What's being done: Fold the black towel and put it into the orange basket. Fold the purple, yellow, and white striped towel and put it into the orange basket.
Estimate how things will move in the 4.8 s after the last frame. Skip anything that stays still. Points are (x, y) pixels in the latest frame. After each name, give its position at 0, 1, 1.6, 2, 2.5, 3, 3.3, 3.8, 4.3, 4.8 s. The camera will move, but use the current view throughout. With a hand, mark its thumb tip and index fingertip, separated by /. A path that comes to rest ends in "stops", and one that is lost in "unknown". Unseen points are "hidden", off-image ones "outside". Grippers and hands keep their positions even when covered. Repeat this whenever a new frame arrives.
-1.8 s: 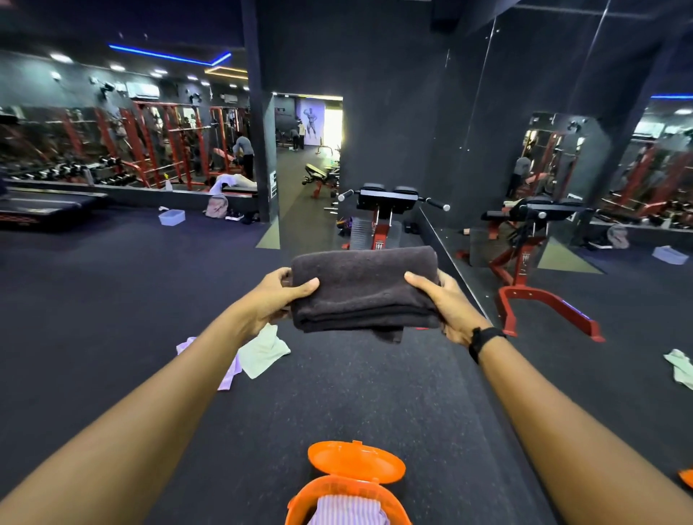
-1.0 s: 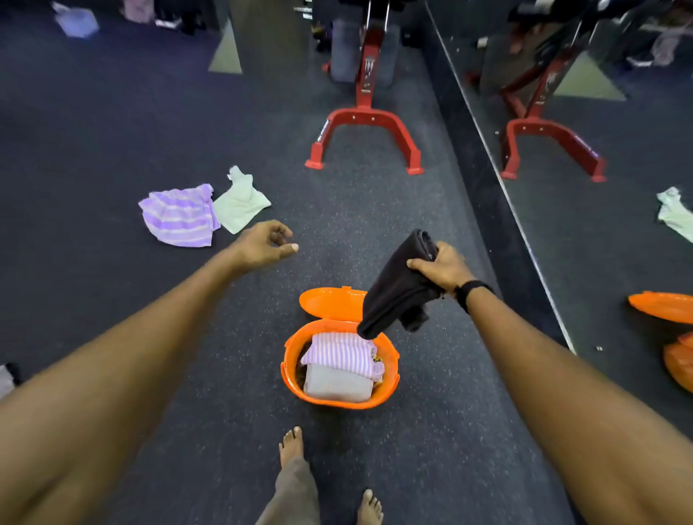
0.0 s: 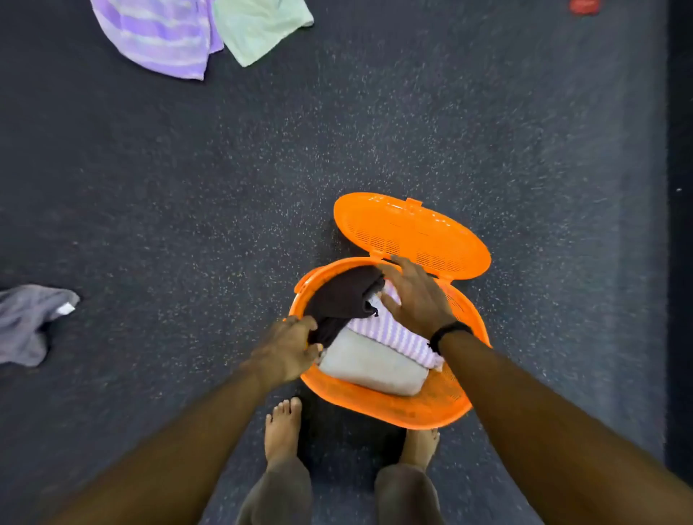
black towel: (341, 300) (326, 304) (330, 299) (349, 302) (349, 302) hidden hidden hidden hidden hidden
left hand: (317, 344)/(314, 325) (344, 336)/(333, 315) (362, 344)/(329, 309) (358, 318)/(331, 275) unknown
right hand: (379, 296)/(379, 264) (343, 297)/(338, 287) (352, 316)/(344, 287) (388, 281)/(389, 236) unknown

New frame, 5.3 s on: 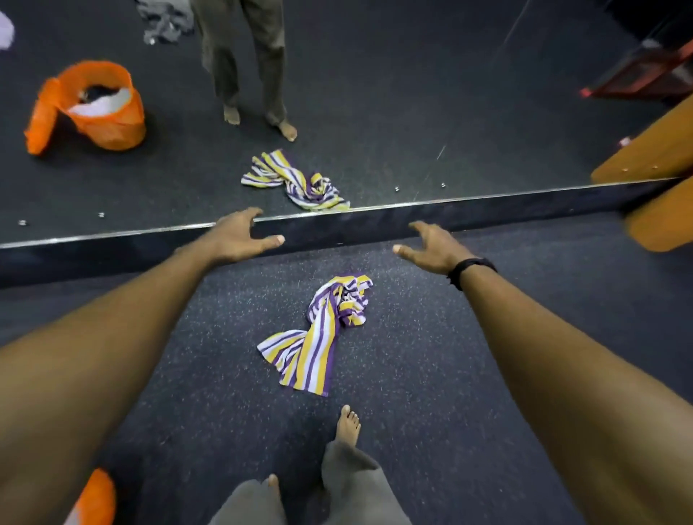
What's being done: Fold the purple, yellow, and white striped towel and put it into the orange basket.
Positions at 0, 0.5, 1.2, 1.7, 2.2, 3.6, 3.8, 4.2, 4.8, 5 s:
purple, yellow and white striped towel: (321, 330) (321, 330) (325, 329) (318, 314) (261, 223) hidden hidden hidden hidden hidden
left hand: (285, 241)/(263, 216) (295, 301)/(282, 287) (281, 355)/(273, 346) (276, 330)/(266, 321) (165, 198)/(130, 169) unknown
right hand: (390, 250)/(410, 228) (347, 324)/(359, 314) (326, 372)/(340, 367) (307, 322)/(304, 320) (208, 155)/(180, 137) unknown

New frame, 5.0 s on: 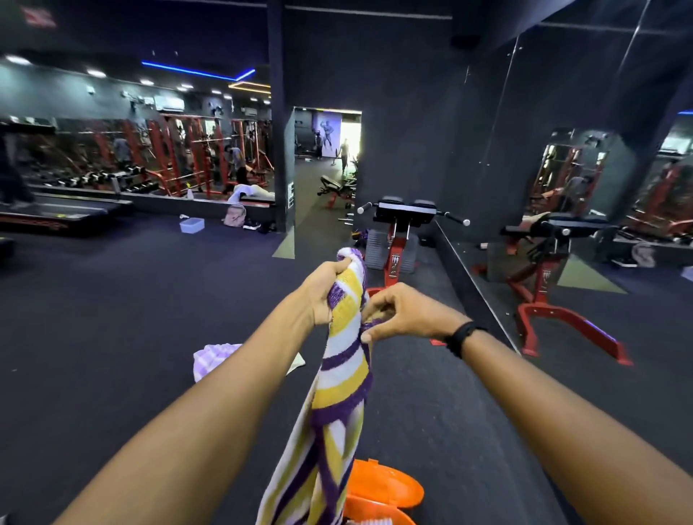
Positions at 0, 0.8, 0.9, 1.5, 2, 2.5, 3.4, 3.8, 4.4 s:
purple, yellow and white striped towel: (332, 401) (345, 399) (347, 400) (378, 397) (390, 399) (386, 403) (363, 398) (359, 398) (386, 359)
left hand: (352, 264)/(361, 276) (254, 273)/(260, 281) (256, 270)/(272, 278) (322, 277)/(312, 277) (372, 282)/(369, 289) (414, 313)/(403, 293) (378, 276)/(380, 269) (363, 281)/(359, 278) (389, 298)/(385, 274)
right hand: (362, 341)/(361, 328) (417, 313)/(444, 319) (423, 311)/(453, 314) (469, 291)/(470, 273) (424, 285)/(432, 289) (412, 277)/(406, 280) (414, 309)/(423, 272) (412, 302)/(424, 298) (414, 298)/(411, 292)

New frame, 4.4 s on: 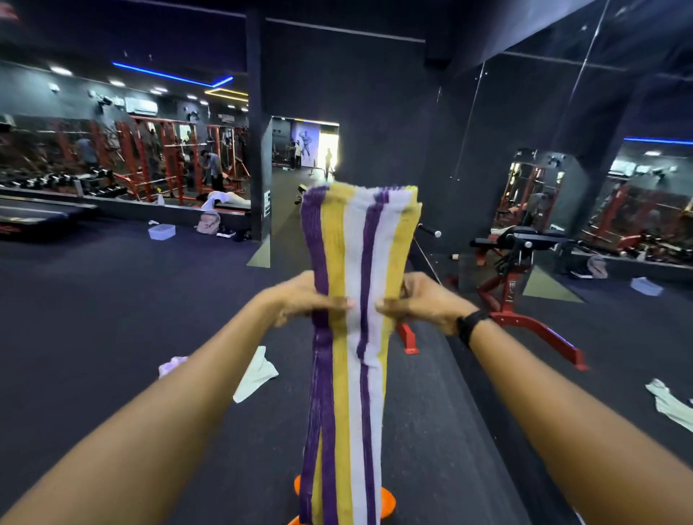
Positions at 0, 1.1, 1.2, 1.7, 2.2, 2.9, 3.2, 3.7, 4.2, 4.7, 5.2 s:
purple, yellow and white striped towel: (351, 363) (352, 408) (357, 386) (348, 406) (361, 394) (343, 362) (344, 368) (342, 356) (346, 388) (345, 386) (366, 346)
left hand: (354, 303)/(352, 281) (354, 316)/(346, 323) (355, 309)/(352, 310) (357, 312)/(352, 319) (351, 314)/(349, 309) (340, 279)/(335, 267) (335, 272)/(329, 266) (342, 281)/(338, 262) (335, 289)/(329, 278) (347, 280)/(340, 272) (335, 290)/(347, 280)
right hand: (378, 304)/(377, 298) (386, 312)/(380, 308) (397, 289)/(386, 289) (378, 336)/(372, 338) (393, 279)/(379, 291) (384, 285)/(379, 270) (383, 284)/(383, 271) (392, 275)/(402, 259) (387, 293)/(389, 281) (391, 291)/(402, 278) (410, 298)/(396, 284)

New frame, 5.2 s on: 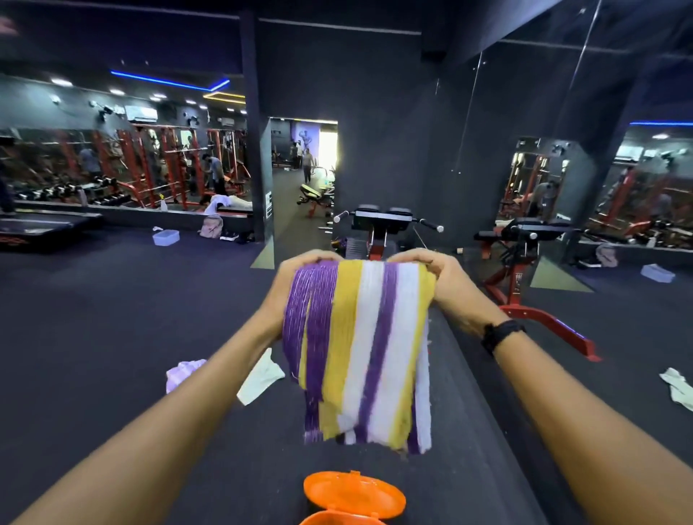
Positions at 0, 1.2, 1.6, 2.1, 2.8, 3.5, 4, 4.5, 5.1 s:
purple, yellow and white striped towel: (361, 349) (352, 356) (352, 368) (354, 364) (349, 351) (364, 341) (394, 359) (373, 389) (348, 520)
left hand: (328, 292)/(339, 281) (327, 293)/(329, 303) (323, 307)/(331, 324) (341, 334)/(340, 324) (327, 356)/(321, 309) (343, 337)/(310, 296) (354, 334)/(348, 325) (340, 371)/(335, 371) (303, 497)/(298, 497)
right hand: (405, 298)/(389, 284) (400, 295)/(407, 316) (390, 291)/(385, 303) (371, 332)/(383, 311) (385, 315)/(405, 310) (386, 328)/(380, 320) (406, 316)/(391, 333) (386, 365)/(386, 375) (353, 501)/(369, 518)

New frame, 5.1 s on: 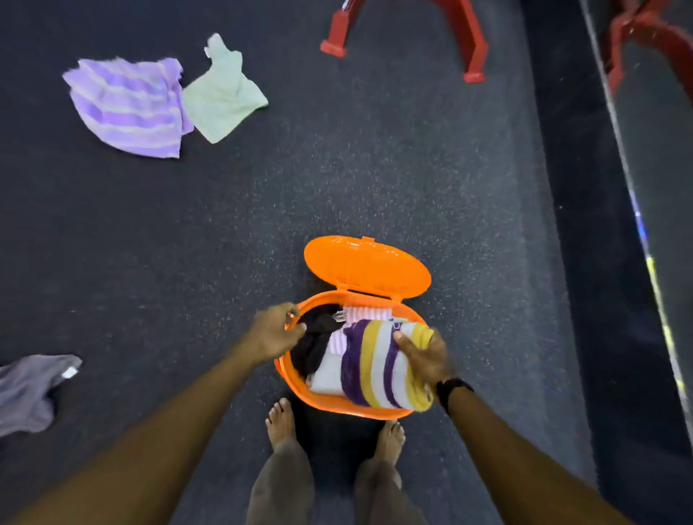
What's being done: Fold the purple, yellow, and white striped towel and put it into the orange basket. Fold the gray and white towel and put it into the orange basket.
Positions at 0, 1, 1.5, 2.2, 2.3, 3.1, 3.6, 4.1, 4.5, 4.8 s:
purple, yellow and white striped towel: (384, 364) (323, 357) (358, 346) hidden hidden hidden hidden hidden hidden hidden
left hand: (309, 328)/(301, 321) (323, 383)/(323, 333) (380, 280)/(337, 224) unknown
right hand: (391, 332)/(405, 336) (326, 392)/(334, 349) (416, 251)/(429, 210) unknown

